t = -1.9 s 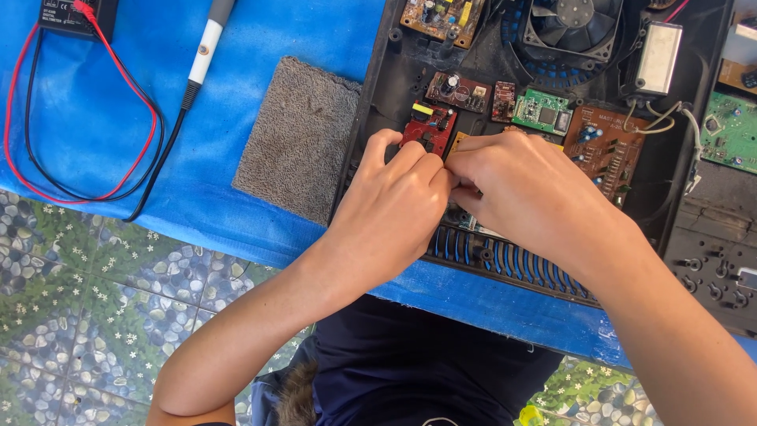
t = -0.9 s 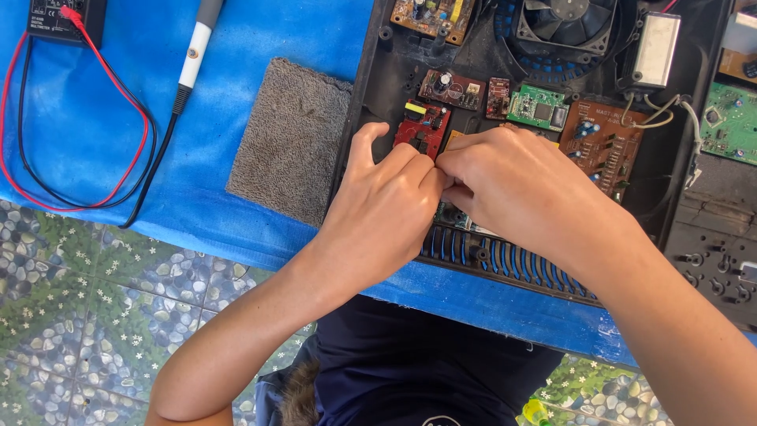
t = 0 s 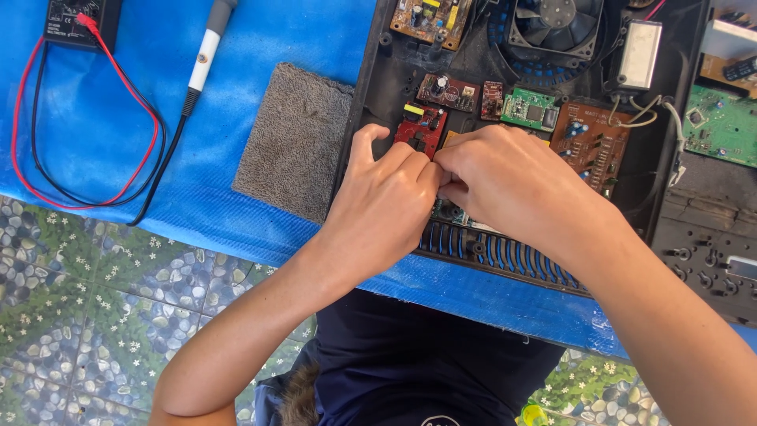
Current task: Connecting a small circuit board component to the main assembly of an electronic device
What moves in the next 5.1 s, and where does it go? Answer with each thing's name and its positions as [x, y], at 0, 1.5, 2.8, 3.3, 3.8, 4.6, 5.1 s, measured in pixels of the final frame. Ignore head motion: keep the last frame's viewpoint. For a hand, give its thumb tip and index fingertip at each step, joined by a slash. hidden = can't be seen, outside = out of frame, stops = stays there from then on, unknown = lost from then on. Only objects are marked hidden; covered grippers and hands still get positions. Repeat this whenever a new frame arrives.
left hand: [405, 184]/[419, 191] [452, 277]/[432, 184] [422, 270]/[416, 206] [422, 268]/[416, 202] [426, 273]/[405, 202] stops
right hand: [448, 184]/[466, 194] [444, 202]/[441, 194] [436, 231]/[433, 229] [444, 237]/[435, 227] [441, 230]/[439, 209] [441, 217]/[447, 217] [440, 218]/[439, 219]

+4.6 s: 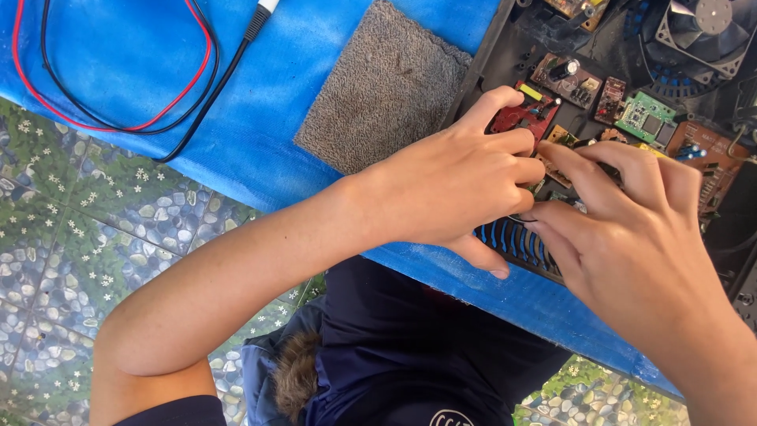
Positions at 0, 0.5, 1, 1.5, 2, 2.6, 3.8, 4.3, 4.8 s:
thin black wire: [519, 219] [525, 218] [531, 212] [532, 209] [528, 202] [523, 194] [524, 192] [521, 196] [512, 195]
left hand: [507, 279]/[505, 199] [510, 281]/[503, 202] [506, 278]/[504, 198] [498, 278]/[544, 187] [505, 273]/[536, 206] [503, 273]/[509, 214] [515, 275]/[517, 226] stops
right hand: [539, 224]/[548, 226] [541, 225]/[536, 226] [552, 220]/[555, 219] [549, 213]/[564, 228] [585, 198]/[573, 222] [548, 206]/[602, 224] [562, 206]/[583, 228] [550, 203]/[563, 189] [542, 199]/[555, 184]

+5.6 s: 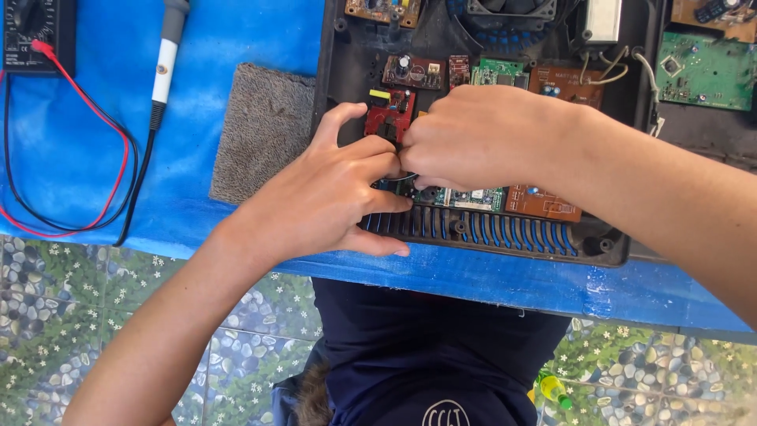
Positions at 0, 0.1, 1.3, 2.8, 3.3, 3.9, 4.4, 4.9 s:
thin black wire: [401, 179] [399, 180] [410, 176] [414, 176] [426, 194] [415, 192] [394, 195] [394, 195]
left hand: [410, 249]/[403, 207] [409, 249]/[402, 207] [408, 248]/[406, 193] [410, 251]/[409, 195] [401, 255]/[404, 205] [414, 251]/[407, 188] [371, 174]/[382, 162] [373, 166]/[385, 165]
right hand: [426, 171]/[453, 171] [442, 164]/[463, 172] [423, 179]/[438, 165] [421, 181]/[439, 160] [432, 171]/[458, 174] [438, 172]/[453, 178] [427, 168]/[399, 165] [426, 171]/[409, 174]

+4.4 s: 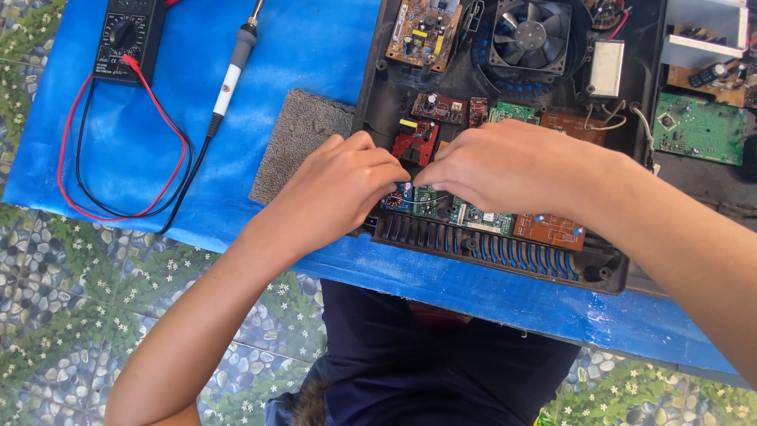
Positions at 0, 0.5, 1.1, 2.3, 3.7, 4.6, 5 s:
left hand: [394, 189]/[405, 180] [396, 183]/[406, 184] [400, 186]/[402, 186] [395, 181]/[403, 181] [394, 183]/[401, 186] [394, 186]/[401, 187] [380, 177]/[398, 182]
right hand: [444, 189]/[419, 185] [442, 192]/[427, 194] [465, 179]/[439, 184] [442, 192]/[458, 194] [445, 181]/[454, 190] [431, 193]/[453, 192] [439, 189]/[456, 190]

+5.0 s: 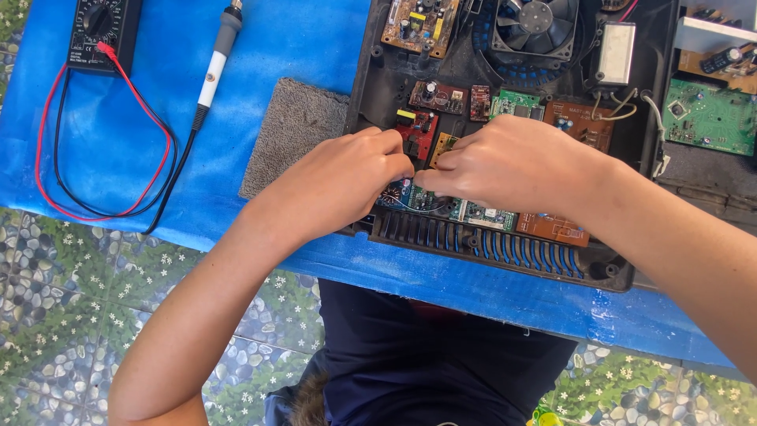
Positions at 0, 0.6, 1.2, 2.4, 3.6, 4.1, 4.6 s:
left hand: [380, 173]/[399, 179] [381, 182]/[405, 180] [389, 187]/[401, 185] [385, 183]/[405, 180] [399, 179]/[411, 180] stops
right hand: [442, 185]/[460, 186] [469, 177]/[419, 176] [458, 181]/[439, 185] [453, 184]/[437, 185] [452, 187]/[439, 186] [451, 187]/[436, 186] [458, 178]/[432, 186]

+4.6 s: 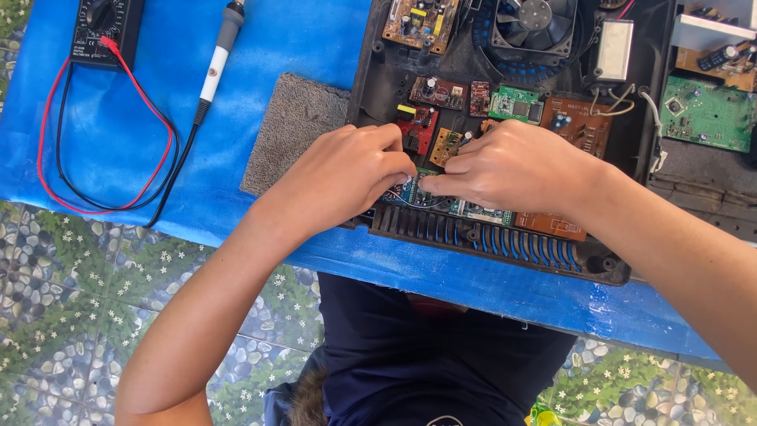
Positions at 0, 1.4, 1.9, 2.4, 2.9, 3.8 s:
left hand: [401, 175]/[404, 176] [365, 172]/[405, 172] [366, 174]/[406, 169] outside outside [298, 326]/[349, 245]
right hand: [458, 173]/[432, 179] [447, 183]/[445, 181] [473, 159]/[440, 165] [490, 175]/[481, 157] [513, 199]/[503, 172] [522, 216]/[515, 191]

